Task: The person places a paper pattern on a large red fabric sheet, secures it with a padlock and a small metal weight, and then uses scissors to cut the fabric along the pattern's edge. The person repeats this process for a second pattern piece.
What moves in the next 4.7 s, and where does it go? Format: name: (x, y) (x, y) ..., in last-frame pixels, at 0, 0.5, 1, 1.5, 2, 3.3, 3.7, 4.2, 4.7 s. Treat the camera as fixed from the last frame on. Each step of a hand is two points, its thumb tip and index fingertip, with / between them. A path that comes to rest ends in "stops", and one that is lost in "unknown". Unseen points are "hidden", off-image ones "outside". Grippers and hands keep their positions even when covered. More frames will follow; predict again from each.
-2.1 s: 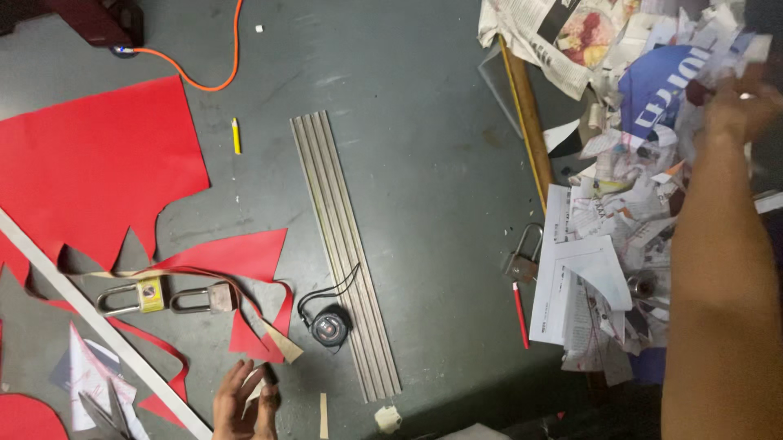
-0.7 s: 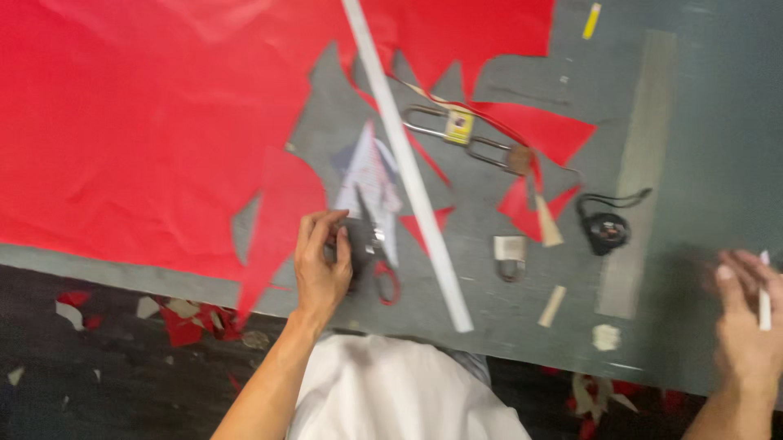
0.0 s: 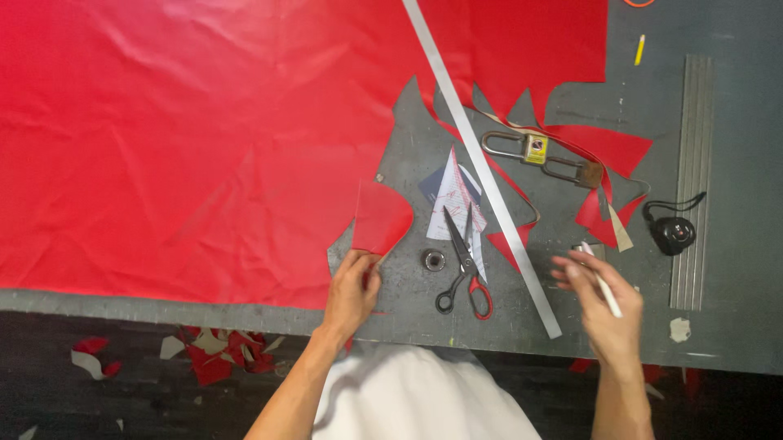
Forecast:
beige pattern piece with red reverse: (377, 226) (308, 211) (330, 205) (349, 162) (358, 157) (361, 150) (358, 155) stops
white marking pen: (603, 285) (494, 285) (464, 283) (413, 266) (380, 255) (381, 253) (381, 253) (382, 254) (555, 271)
left hand: (372, 268)/(375, 257) (297, 246)/(272, 210) (319, 257)/(323, 203) (338, 231)/(344, 166) (345, 233)/(349, 165) (349, 216)/(346, 167) (350, 213)/(347, 167) (349, 214)/(346, 165) (346, 231)/(345, 168)
right hand: (573, 269)/(571, 252) (467, 270)/(467, 250) (439, 275)/(439, 258) (385, 263)/(393, 253) (340, 264)/(364, 254) (343, 261)/(363, 251) (343, 262)/(364, 250) (348, 262)/(366, 246) (527, 257)/(535, 253)

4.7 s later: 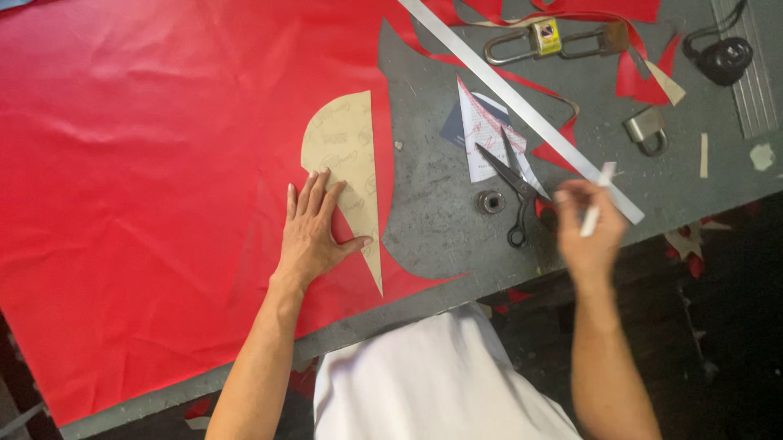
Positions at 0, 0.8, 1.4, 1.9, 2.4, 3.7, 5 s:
beige pattern piece with red reverse: (347, 165) (353, 195) (355, 184) (360, 186) (365, 174) stops
rusty brown padlock: (599, 40) (596, 64) (625, 67) (373, 155) (359, 147) stops
scissors with red and black handles: (521, 188) (521, 188) (521, 188) (521, 188) (521, 188) (521, 188) (515, 207)
white marking pen: (597, 199) (639, 59) (666, 53) (371, 126) (419, 106) (601, 115) (560, 140)
left hand: (369, 244)/(341, 183) (377, 264)/(352, 199) (366, 264)/(354, 221) (373, 274)/(357, 222) (373, 273)/(356, 225) (376, 267)/(363, 222) (377, 278)/(369, 238)
right hand: (562, 196)/(569, 188) (596, 77)/(620, 52) (632, 66)/(658, 41) (372, 159)/(356, 129) (412, 162)/(401, 96) (599, 132)/(595, 119) (525, 246)/(531, 223)

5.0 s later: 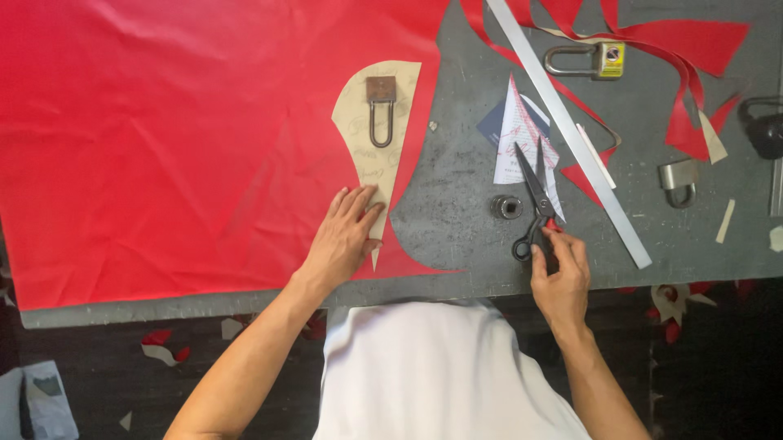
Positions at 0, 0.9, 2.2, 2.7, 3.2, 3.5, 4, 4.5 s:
scissors with red and black handles: (542, 208) (555, 263) (402, 327) (393, 316) (397, 311) (398, 299) (399, 287) (403, 279)
small round metal weight: (507, 208) (516, 199) (413, 142) stops
left hand: (378, 245)/(381, 203) (513, 220)/(524, 192) (398, 216)/(399, 203) (399, 227)/(400, 205) (401, 225)/(402, 203) (400, 225)/(401, 203) (399, 223)/(401, 202) (399, 219)/(401, 202)
right hand: (533, 250)/(546, 229) (546, 314)/(566, 278) (382, 389)/(386, 369) (357, 362)/(372, 348) (358, 358)/(374, 352) (358, 347)/(375, 338) (362, 335)/(377, 329) (363, 324)/(378, 319)

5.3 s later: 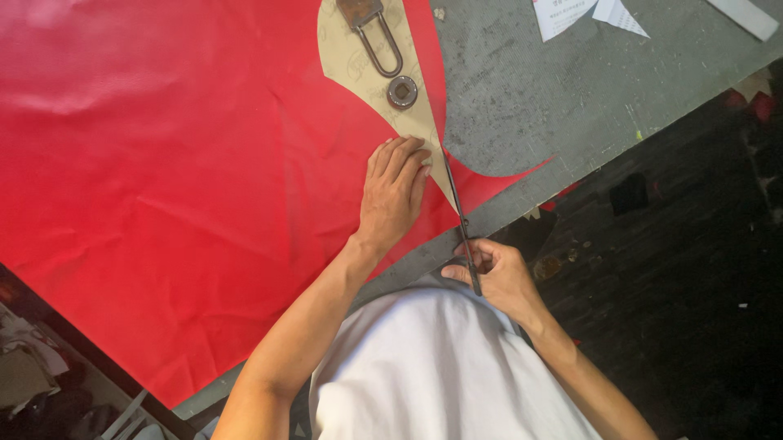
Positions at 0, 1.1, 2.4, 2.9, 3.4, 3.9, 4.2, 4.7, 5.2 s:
scissors with red and black handles: (462, 222) (462, 212) (456, 185) (452, 169) (451, 159) (449, 151) (444, 140) (442, 125) (435, 99)
left hand: (427, 168)/(427, 153) (417, 139)/(403, 73) (420, 143)/(412, 98) (418, 142)/(410, 98) (418, 141)/(409, 95) (418, 139)/(408, 93) (414, 104)/(394, 49) (383, 79)/outside (385, 77)/outside
right hand: (444, 273)/(457, 262) (449, 263)/(461, 253) (440, 237)/(458, 235) (434, 218)/(451, 217) (433, 210)/(451, 209) (432, 200)/(453, 201) (429, 190)/(442, 188) (425, 177)/(443, 178) (419, 155)/(434, 154)

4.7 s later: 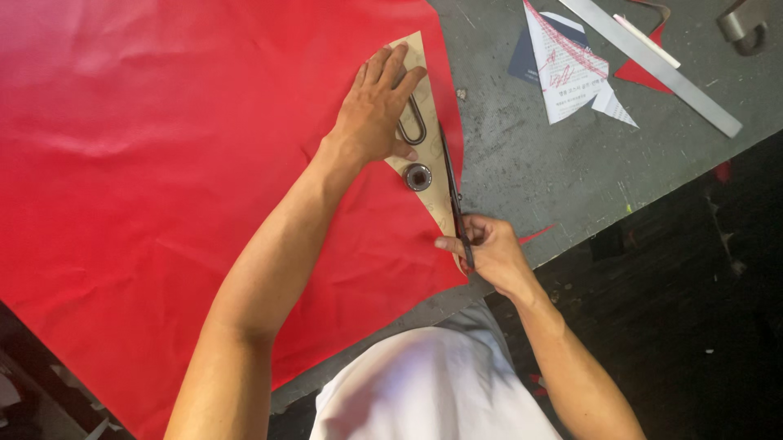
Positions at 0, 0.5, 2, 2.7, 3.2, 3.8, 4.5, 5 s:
scissors with red and black handles: (454, 198) (450, 177) (441, 143) (439, 125) (439, 112) (441, 105) (510, 212) (539, 232)
small round metal weight: (417, 177) (417, 177) (417, 177) (417, 177) (417, 177) (417, 177) (417, 177) (380, 168)
red fabric offcut strip: hidden hidden (450, 218) (450, 218) (450, 218) (450, 218) (545, 79) (517, 104)
left hand: (407, 157)/(421, 70) (408, 156)/(422, 67) (407, 157)/(414, 55) (407, 160)/(411, 47) (407, 157)/(414, 44) (406, 156)/(415, 48) (397, 149)/(378, 60) (399, 188)/(369, 155)
right hand: (436, 241)/(451, 244) (433, 221)/(445, 222) (424, 191)/(435, 187) (419, 173)/(429, 169) (419, 159)/(430, 159) (420, 151)/(429, 149) (490, 264)/(495, 262) (535, 283)/(539, 273)

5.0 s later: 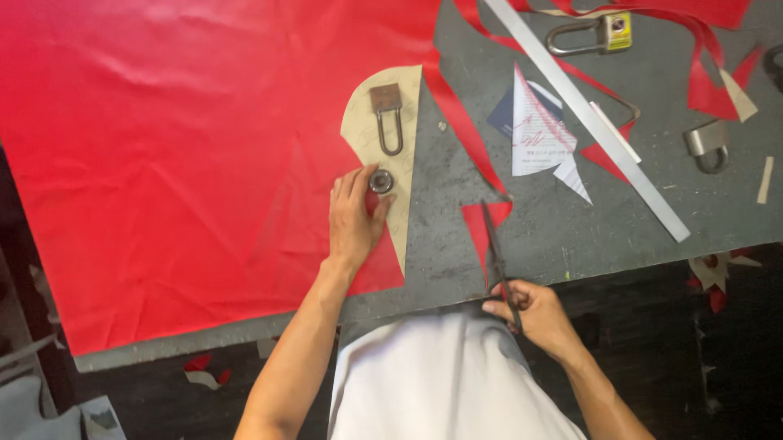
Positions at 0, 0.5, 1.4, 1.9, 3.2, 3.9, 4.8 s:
scissors with red and black handles: (499, 266) (478, 278) (460, 308) (455, 315) (449, 318) (448, 315) (445, 310)
small round metal weight: (380, 181) (392, 192) (425, 172) stops
left hand: (392, 199)/(373, 164) (397, 210)/(390, 176) (392, 239)/(407, 219) (396, 256)/(428, 235) (403, 250)/(427, 235) stops
right hand: (484, 308)/(491, 301) (470, 324)/(479, 311) (462, 358)/(463, 347) (451, 365)/(450, 349) (438, 366)/(445, 347) (436, 362)/(444, 347) (433, 358)/(442, 345)

